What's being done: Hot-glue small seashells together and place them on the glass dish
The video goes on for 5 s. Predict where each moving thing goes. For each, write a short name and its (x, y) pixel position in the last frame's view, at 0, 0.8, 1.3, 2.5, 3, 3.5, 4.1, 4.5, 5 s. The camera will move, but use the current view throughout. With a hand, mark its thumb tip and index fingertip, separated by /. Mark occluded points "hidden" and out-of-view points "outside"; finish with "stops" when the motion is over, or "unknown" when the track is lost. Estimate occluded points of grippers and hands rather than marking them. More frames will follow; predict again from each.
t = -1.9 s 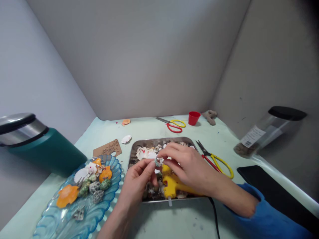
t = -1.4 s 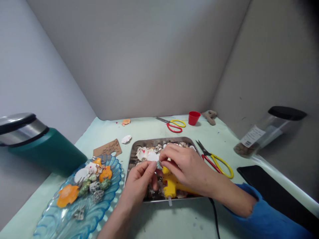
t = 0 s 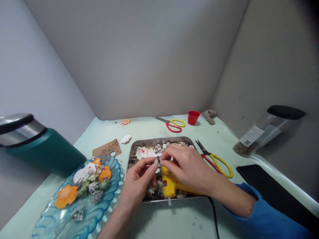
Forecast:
left hand: (157, 164)/(158, 161) (158, 166)/(156, 159) (158, 165)/(157, 157) (157, 164)/(155, 166) (156, 163)/(152, 166) (157, 164)/(153, 166) stops
right hand: (165, 159)/(166, 164) (165, 162)/(166, 165) (163, 165)/(159, 163) (162, 163)/(159, 162) (163, 163)/(159, 161) (162, 166)/(161, 166) (164, 165)/(161, 165) (163, 168)/(161, 166) (163, 170)/(161, 165)

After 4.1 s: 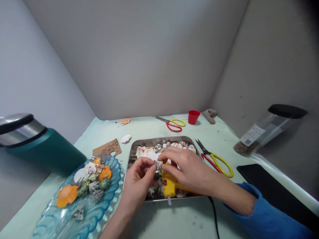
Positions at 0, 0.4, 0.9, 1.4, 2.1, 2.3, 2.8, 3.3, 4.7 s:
right hand: (164, 164)/(161, 165) (163, 167)/(161, 165) (162, 170)/(161, 165) (164, 168)/(161, 163) (163, 164)/(156, 161) (163, 164)/(156, 162) (164, 165)/(158, 167) (163, 164)/(159, 163) (164, 166)/(159, 160)

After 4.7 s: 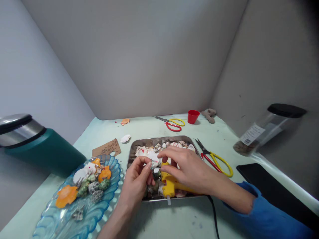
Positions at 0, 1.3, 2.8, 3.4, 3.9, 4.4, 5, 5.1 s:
right hand: (164, 165)/(159, 160) (161, 168)/(159, 165) (165, 162)/(167, 167) (165, 158)/(167, 164) (165, 159)/(166, 165) (167, 158)/(168, 164) (165, 158)/(165, 163) (166, 158)/(164, 162)

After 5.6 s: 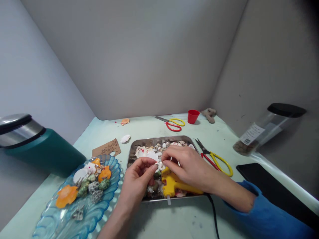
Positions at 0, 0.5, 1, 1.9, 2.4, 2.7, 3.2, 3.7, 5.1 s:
speckled seashell piece: (159, 165) (158, 165) (159, 160) (158, 161) (159, 163) (159, 165) (160, 166) (163, 172) (160, 173)
left hand: (158, 164)/(155, 165) (156, 163)/(154, 169) (158, 164)/(154, 165) (157, 164)/(156, 161) (157, 164)/(159, 162) (158, 165)/(159, 161) (159, 168)/(160, 162) (161, 173)/(159, 166) (162, 174)/(165, 169)
right hand: (166, 160)/(166, 165) (164, 161)/(164, 164) (166, 160)/(168, 164) (166, 163)/(166, 168) (163, 163)/(159, 163) (164, 163)/(161, 165) (164, 165)/(161, 165) (168, 178)/(170, 173) (167, 172)/(161, 171)

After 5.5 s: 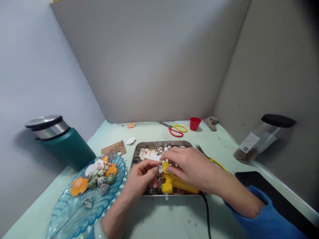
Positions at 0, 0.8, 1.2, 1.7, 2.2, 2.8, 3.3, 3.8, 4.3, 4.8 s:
yellow hot glue gun: (174, 182) (174, 182) (174, 182) (174, 182) (174, 182) (174, 182) (173, 180) (173, 175) (172, 173) (191, 158)
left hand: (161, 168)/(161, 166) (159, 166)/(159, 165) (159, 166)/(159, 167) (159, 166)/(158, 164) (126, 163)/(126, 158) (142, 167)/(143, 170) (149, 169)/(152, 172) (149, 162)/(150, 164) (151, 164)/(150, 167) (153, 164)/(153, 164)
right hand: (169, 165)/(166, 164) (164, 170)/(164, 166) (164, 171)/(163, 168) (166, 166)/(163, 160) (174, 159)/(172, 156) (181, 167)/(184, 168) (180, 186)/(185, 182) (186, 178)/(189, 178) (181, 177)/(179, 173) (184, 166)/(179, 161)

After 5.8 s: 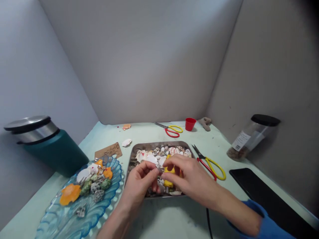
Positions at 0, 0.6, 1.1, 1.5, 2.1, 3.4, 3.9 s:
right hand: (166, 171)/(167, 170) (163, 166)/(166, 177) (165, 167)/(168, 176) (164, 165)/(167, 175) (165, 165)/(165, 173) (165, 164)/(163, 171) (164, 167)/(162, 173)

